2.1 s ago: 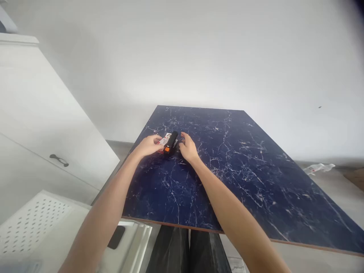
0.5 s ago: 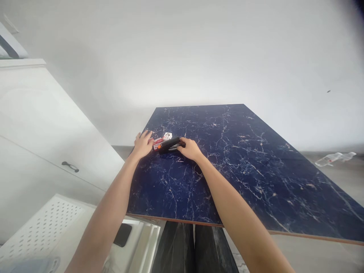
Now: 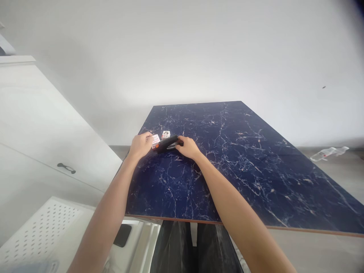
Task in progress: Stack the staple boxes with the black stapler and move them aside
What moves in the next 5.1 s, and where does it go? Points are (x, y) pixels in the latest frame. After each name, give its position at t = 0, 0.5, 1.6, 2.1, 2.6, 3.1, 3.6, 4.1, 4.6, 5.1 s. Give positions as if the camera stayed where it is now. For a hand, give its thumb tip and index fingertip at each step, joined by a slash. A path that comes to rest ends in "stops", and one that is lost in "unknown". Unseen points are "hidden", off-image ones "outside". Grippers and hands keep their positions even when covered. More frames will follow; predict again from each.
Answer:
red and white staple box: (155, 140) hidden (146, 134) (171, 142) (172, 142) (174, 144) (174, 142) stops
right hand: (178, 146)/(175, 144) (178, 146)/(175, 144) (194, 129)/(194, 127) (180, 140)/(178, 137) (184, 136)/(183, 135) (182, 136)/(182, 139) (184, 136)/(184, 139) (184, 135)/(182, 135) (184, 140)/(184, 139) (182, 138)/(183, 141)

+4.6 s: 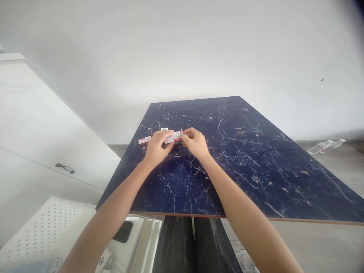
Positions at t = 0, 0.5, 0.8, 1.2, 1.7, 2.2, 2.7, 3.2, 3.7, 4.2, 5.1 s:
black stapler with orange button: (165, 141) (165, 141) (165, 141) (165, 141) (165, 141) (165, 141) (165, 141) (169, 139) (171, 143) (182, 145) (199, 158)
red and white staple box: (144, 140) (144, 140) (144, 140) (144, 140) (150, 134) (154, 130) (181, 177) stops
red and white staple box: (173, 136) (171, 136) (172, 134) (171, 137) (144, 139) (146, 130) (145, 142) hidden hidden hidden hidden
small white printed box: (164, 130) (164, 130) (164, 130) (164, 130) (164, 130) (164, 130) (164, 130) (162, 130) (170, 130) (182, 132) (193, 140)
left hand: (172, 141)/(173, 132) (172, 141)/(173, 133) (171, 140)/(173, 133) (171, 141)/(173, 135) (147, 143)/(145, 136) (152, 138)/(146, 131) (149, 146)/(145, 140) (158, 132)/(162, 130) (165, 135)/(170, 133) (181, 138)/(183, 131) (191, 157)/(197, 152)
right hand: (182, 135)/(182, 135) (179, 134)/(180, 136) (181, 132)/(179, 133) (179, 135)/(181, 139) (183, 133)/(184, 139) (185, 132)/(186, 137) (186, 134)/(185, 136) (185, 145)/(187, 130) (181, 147)/(179, 132) (189, 145)/(185, 139) (192, 146)/(186, 140)

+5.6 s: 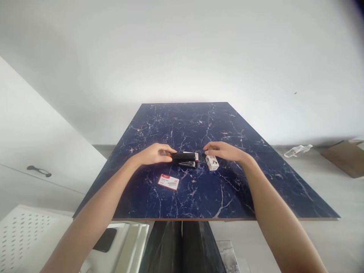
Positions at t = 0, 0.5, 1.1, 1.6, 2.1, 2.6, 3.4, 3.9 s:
red and white staple box: hidden hidden (158, 156) (162, 156) (168, 145) (187, 153) (182, 153) (177, 153)
small white printed box: (212, 162) (214, 165) (217, 169) (212, 152) (213, 148) stops
left hand: (172, 159)/(177, 154) (168, 156)/(170, 156) (159, 161)/(166, 153) (161, 165)/(168, 152) (167, 152)/(171, 137) (178, 156)/(184, 150) (174, 148)/(178, 148) (173, 147)/(178, 147)
right hand: (207, 153)/(204, 151) (196, 166)/(198, 164) (202, 160)/(195, 149) (211, 157)/(207, 147) (203, 142)/(202, 135) (192, 154)/(190, 147) (192, 156)/(189, 154) (184, 162)/(184, 163)

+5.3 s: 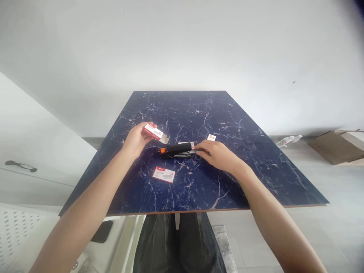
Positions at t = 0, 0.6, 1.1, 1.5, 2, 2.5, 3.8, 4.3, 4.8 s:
red and white staple box: (154, 132) (151, 126) (175, 138) (182, 146) (181, 150) (187, 166) stops
left hand: (148, 124)/(152, 124) (145, 120)/(148, 119) (166, 130)/(169, 129) (172, 137)/(178, 134) (185, 152)/(185, 142) (189, 164)/(189, 160) (174, 143)/(174, 146) (167, 138)/(169, 141) (168, 139)/(169, 142)
right hand: (198, 152)/(194, 151) (201, 145)/(199, 142) (189, 138)/(190, 146) (192, 148)/(195, 149) (195, 148)/(201, 149) (207, 132)/(205, 126) (203, 138)/(197, 137) (200, 141)/(197, 134) (197, 152)/(195, 150)

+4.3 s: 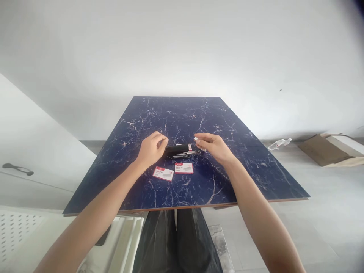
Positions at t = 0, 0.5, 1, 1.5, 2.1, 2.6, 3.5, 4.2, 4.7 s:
red and white staple box: (163, 174) (163, 174) (163, 174) (163, 174) (163, 174) (163, 174) (163, 174) (171, 164) hidden
red and white staple box: (184, 168) (184, 168) (184, 168) (180, 167) (183, 169) (192, 162) (193, 163) (193, 163) hidden
red and white staple box: (188, 146) (188, 146) (188, 146) (188, 146) (188, 146) (188, 146) (188, 145) (190, 144) (166, 158)
left hand: (167, 139)/(168, 142) (167, 140)/(168, 143) (171, 149)/(173, 144) (169, 157)/(168, 155) (162, 162)/(171, 150) (165, 161)/(170, 151) (184, 174)/(180, 139) (166, 177)/(179, 154) (159, 164)/(165, 133)
right hand: (196, 142)/(193, 136) (194, 152)/(192, 151) (196, 152)/(195, 153) (185, 169)/(185, 163) (188, 172)/(190, 168) (197, 167)/(199, 166) (193, 152)/(183, 140) (188, 150)/(188, 141) (167, 167)/(166, 156)

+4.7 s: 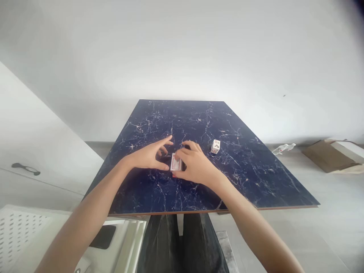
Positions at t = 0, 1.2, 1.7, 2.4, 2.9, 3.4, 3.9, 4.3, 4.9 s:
red and white staple box: (176, 162) (175, 166) (180, 168) (179, 168) (181, 168) (179, 161) stops
small white printed box: (216, 146) (216, 146) (216, 147) (175, 151) (175, 151) (175, 151) (175, 151) (177, 150) (181, 150)
left hand: (169, 169)/(174, 137) (170, 160)/(175, 144) (182, 178)/(178, 166) (169, 152)/(165, 153) (183, 178)/(180, 163) (181, 177)/(183, 157) (180, 175)/(187, 166) (177, 178)/(184, 148) (178, 181)/(185, 149)
right hand: (177, 172)/(176, 161) (174, 173)/(176, 164) (213, 151)/(214, 145) (179, 143)/(177, 143) (184, 177)/(191, 156) (186, 176)/(190, 157) stops

